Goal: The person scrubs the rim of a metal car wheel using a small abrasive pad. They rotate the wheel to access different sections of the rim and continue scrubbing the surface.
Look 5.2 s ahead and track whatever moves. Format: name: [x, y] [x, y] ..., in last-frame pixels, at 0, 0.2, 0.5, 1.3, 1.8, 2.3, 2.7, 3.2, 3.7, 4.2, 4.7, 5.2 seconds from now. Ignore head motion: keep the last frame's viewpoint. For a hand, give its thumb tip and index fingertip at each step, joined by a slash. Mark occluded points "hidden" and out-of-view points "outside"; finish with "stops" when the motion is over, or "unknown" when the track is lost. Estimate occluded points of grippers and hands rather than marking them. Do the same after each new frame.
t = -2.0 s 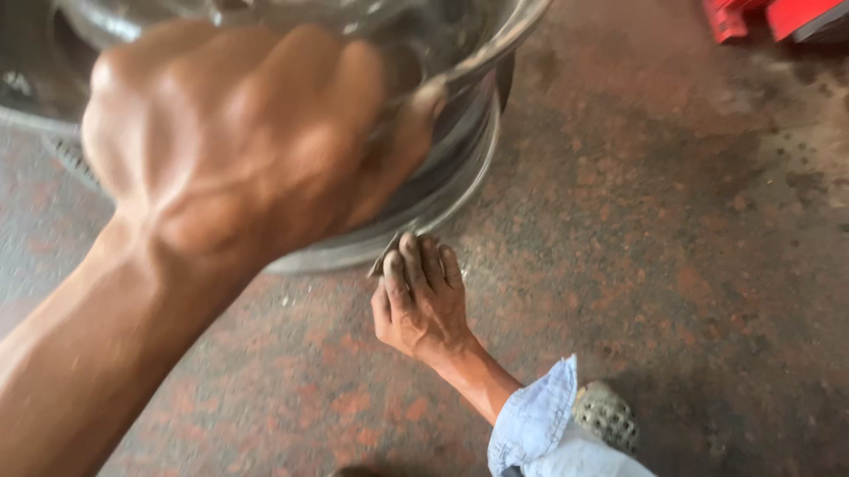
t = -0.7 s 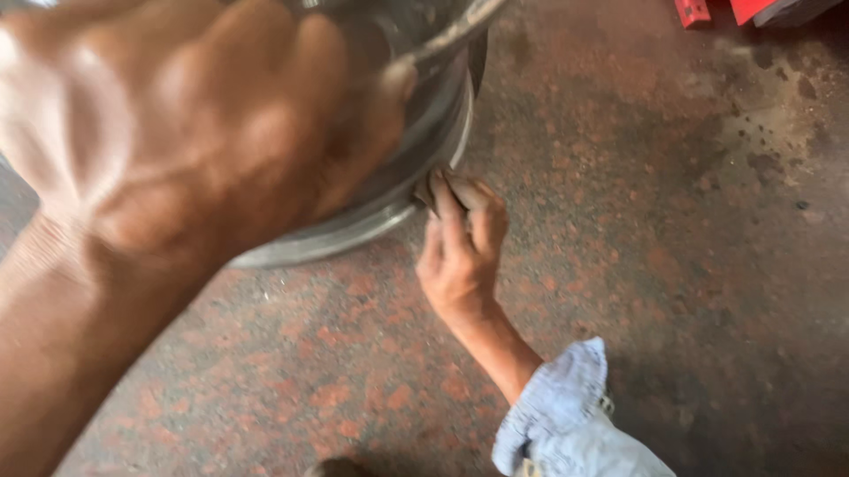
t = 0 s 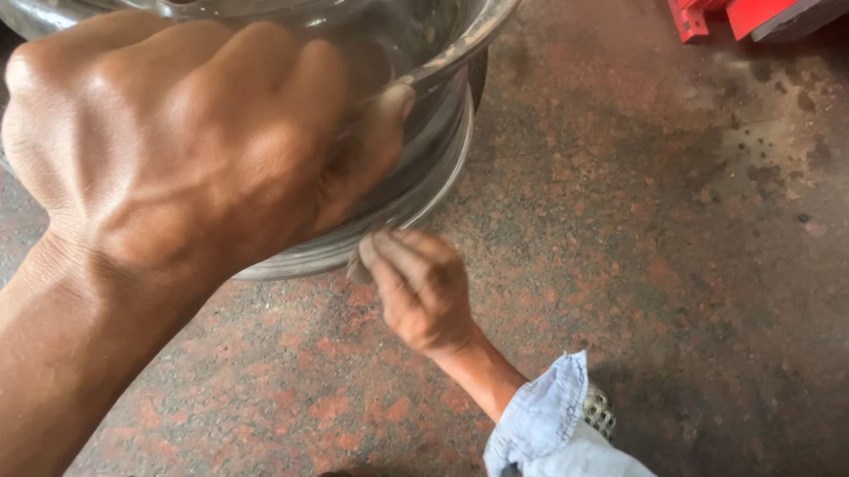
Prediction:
black steel wheel rim: [259, 11] [295, 26] [285, 32] [242, 34] outside outside outside outside outside outside outside outside
small abrasive pad: [359, 265] [340, 272] [341, 275] [406, 237] [489, 124] [479, 190] [494, 116] [494, 115] [484, 178] [479, 137] [484, 86] [462, 189]
left hand: [364, 93]/[256, 115] [369, 99]/[254, 126] [373, 100]/[244, 138] [367, 106]/[254, 108] [371, 114]/[251, 133] [395, 117]/[288, 156] [429, 116]/[305, 162] [414, 103]/[306, 155] [401, 100]/[299, 157] [403, 128]/[292, 162] [409, 118]/[289, 145] [426, 108]/[309, 147]
right hand: [380, 251]/[378, 234] [367, 270]/[365, 244] [367, 267]/[352, 251] [416, 244]/[413, 223] [474, 152]/[464, 126] [459, 186]/[463, 169] [463, 108]/[471, 114] [469, 120]/[467, 130] [461, 128]/[467, 142] [451, 117]/[454, 128] [457, 88]/[462, 98] [444, 139]/[458, 141]

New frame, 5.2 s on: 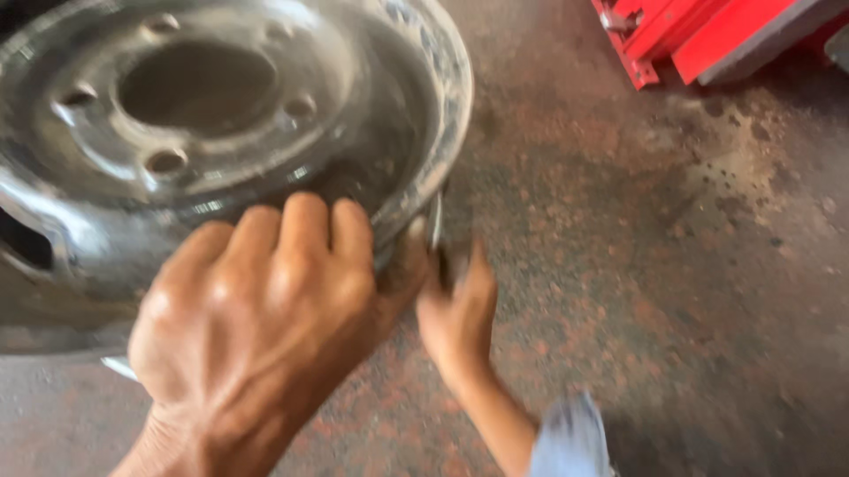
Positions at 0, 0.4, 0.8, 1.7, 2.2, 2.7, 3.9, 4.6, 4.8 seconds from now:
black steel wheel rim: [206, 139] [213, 150] [217, 154] [217, 146] [217, 142] [219, 119] [239, 148] [179, 122] [200, 137]
small abrasive pad: [448, 265] [460, 257] [469, 242] [465, 196] [449, 259] [463, 174] [461, 203] [545, 131] [495, 40]
left hand: [405, 237]/[301, 295] [379, 237]/[296, 296] [377, 232]/[301, 289] [403, 241]/[296, 296] [407, 240]/[300, 289] [413, 237]/[308, 297] [405, 239]/[305, 295] [335, 194]/[278, 252] [46, 185]/outside
right hand: [426, 221]/[440, 219] [433, 216]/[438, 218] [439, 213]/[441, 214] [437, 188]/[440, 200] [426, 226]/[432, 229] [435, 175]/[439, 171] [438, 211]/[442, 220] [517, 102]/[502, 126] outside

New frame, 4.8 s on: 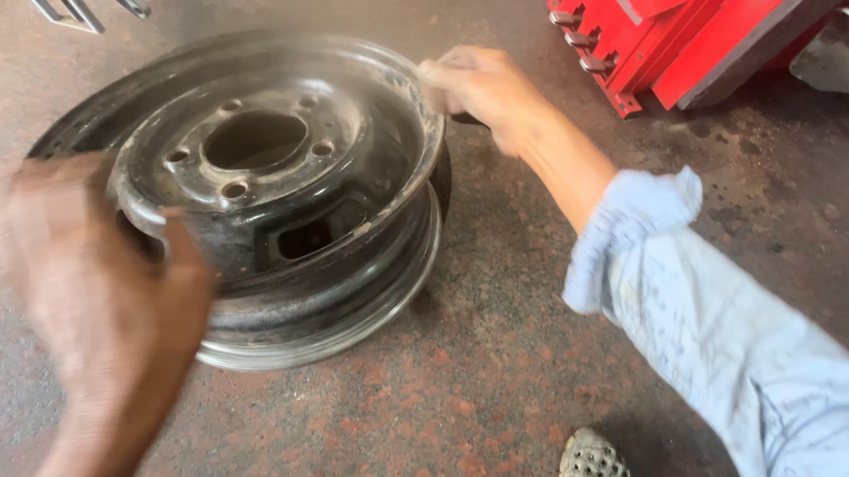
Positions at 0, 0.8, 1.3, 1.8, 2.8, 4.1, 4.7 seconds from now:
black steel wheel rim: [259, 192] [261, 195] [249, 198] [282, 209] [284, 198] [276, 206] [268, 187]
small abrasive pad: [462, 109] [430, 183] [444, 273] [462, 256] [460, 219] [437, 324] [469, 212]
left hand: [176, 220]/[133, 189] [109, 213]/[115, 212] [386, 301]/[360, 264] [368, 283]/[361, 273] [398, 283]/[335, 300] [368, 267]/[341, 283] [384, 261]/[328, 275]
right hand: [428, 67]/[429, 78] [415, 174]/[428, 185] [430, 257]/[424, 261] [443, 255]/[443, 253] [436, 224]/[449, 210] [425, 279]/[428, 273] [453, 203]/[455, 207]

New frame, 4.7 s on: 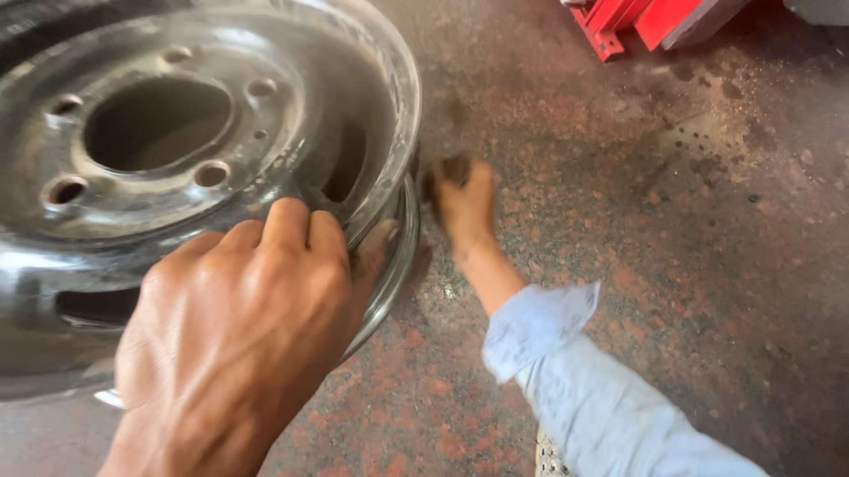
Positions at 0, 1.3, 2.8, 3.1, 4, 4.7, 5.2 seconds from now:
black steel wheel rim: [172, 172] [139, 228] [198, 187] [187, 172] [147, 179] [163, 159] [211, 158]
small abrasive pad: [452, 171] [371, 98] [433, 193] [426, 164] [422, 244] [410, 176] [400, 221]
left hand: [356, 258]/[283, 282] outside [346, 222]/[315, 293] [360, 223]/[309, 305] [347, 210]/[354, 161] [321, 210]/[321, 221] [337, 171]/[341, 216]
right hand: [432, 161]/[434, 165] [353, 61]/[358, 82] [411, 196]/[417, 202] [400, 173]/[397, 163] [405, 223]/[410, 224] [422, 234]/[394, 178] [410, 233]/[388, 196]

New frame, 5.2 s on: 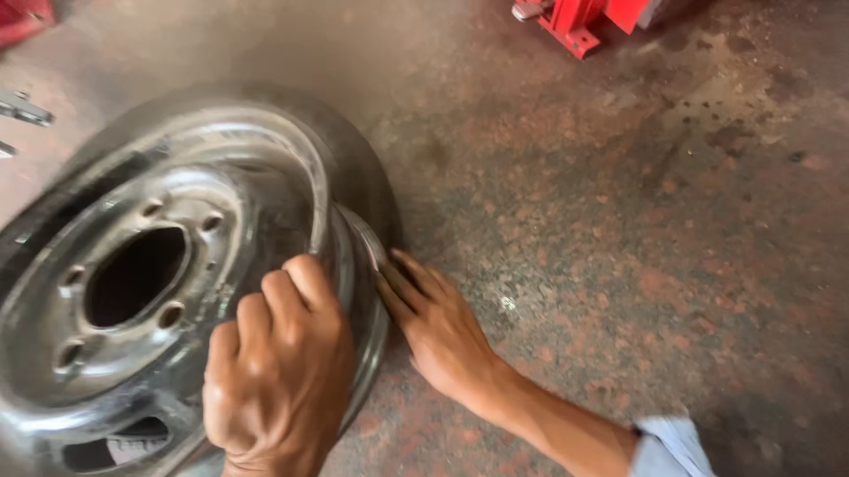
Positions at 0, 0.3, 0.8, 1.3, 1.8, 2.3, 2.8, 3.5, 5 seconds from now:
black steel wheel rim: [166, 298] [172, 296] [154, 313] [132, 325] [140, 328] [132, 330] [145, 327] [130, 328] [108, 337]
small abrasive pad: [395, 274] [402, 270] [398, 272] [386, 237] [403, 258] [419, 278] [435, 297] [411, 282] [433, 287]
left hand: [284, 270]/[296, 309] [279, 264]/[294, 304] [305, 288]/[294, 291] [328, 255]/[303, 285] [322, 236]/[299, 273] [292, 278]/[289, 269] [289, 277]/[292, 267] [294, 281]/[292, 267] [293, 273]/[291, 276]
right hand: [408, 283]/[379, 254] [408, 287]/[380, 257] [407, 296]/[384, 271] [410, 279]/[380, 243] [351, 331]/[356, 269] [379, 271]/[371, 232] [392, 281]/[406, 276] [376, 264]/[385, 264] [404, 306]/[385, 288]

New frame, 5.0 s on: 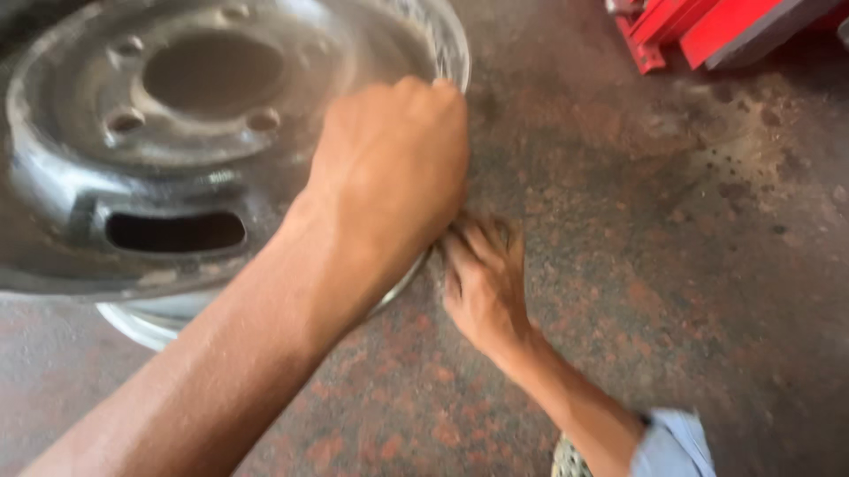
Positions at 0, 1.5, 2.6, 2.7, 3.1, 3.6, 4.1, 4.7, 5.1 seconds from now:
black steel wheel rim: [219, 133] [234, 150] [245, 147] [247, 145] [260, 147] [281, 130] [357, 89] [438, 196] [440, 195]
small abrasive pad: [488, 232] [505, 159] [515, 164] [515, 159] [511, 132] [516, 194] [504, 170] [486, 155] [491, 168]
left hand: [429, 151]/[419, 155] [441, 154]/[424, 152] [447, 153]/[435, 155] [446, 155]/[436, 157] [449, 162]/[438, 160] [442, 153]/[425, 158] [454, 132]/[426, 140] [447, 132]/[431, 129] [449, 134]/[430, 132]
right hand: [451, 240]/[442, 217] [472, 213]/[460, 208] [490, 209]/[471, 208] [491, 202]/[471, 204] [482, 183]/[462, 180] [478, 222]/[461, 222] [468, 209]/[451, 206] [466, 210]/[443, 188] [468, 233]/[446, 212]

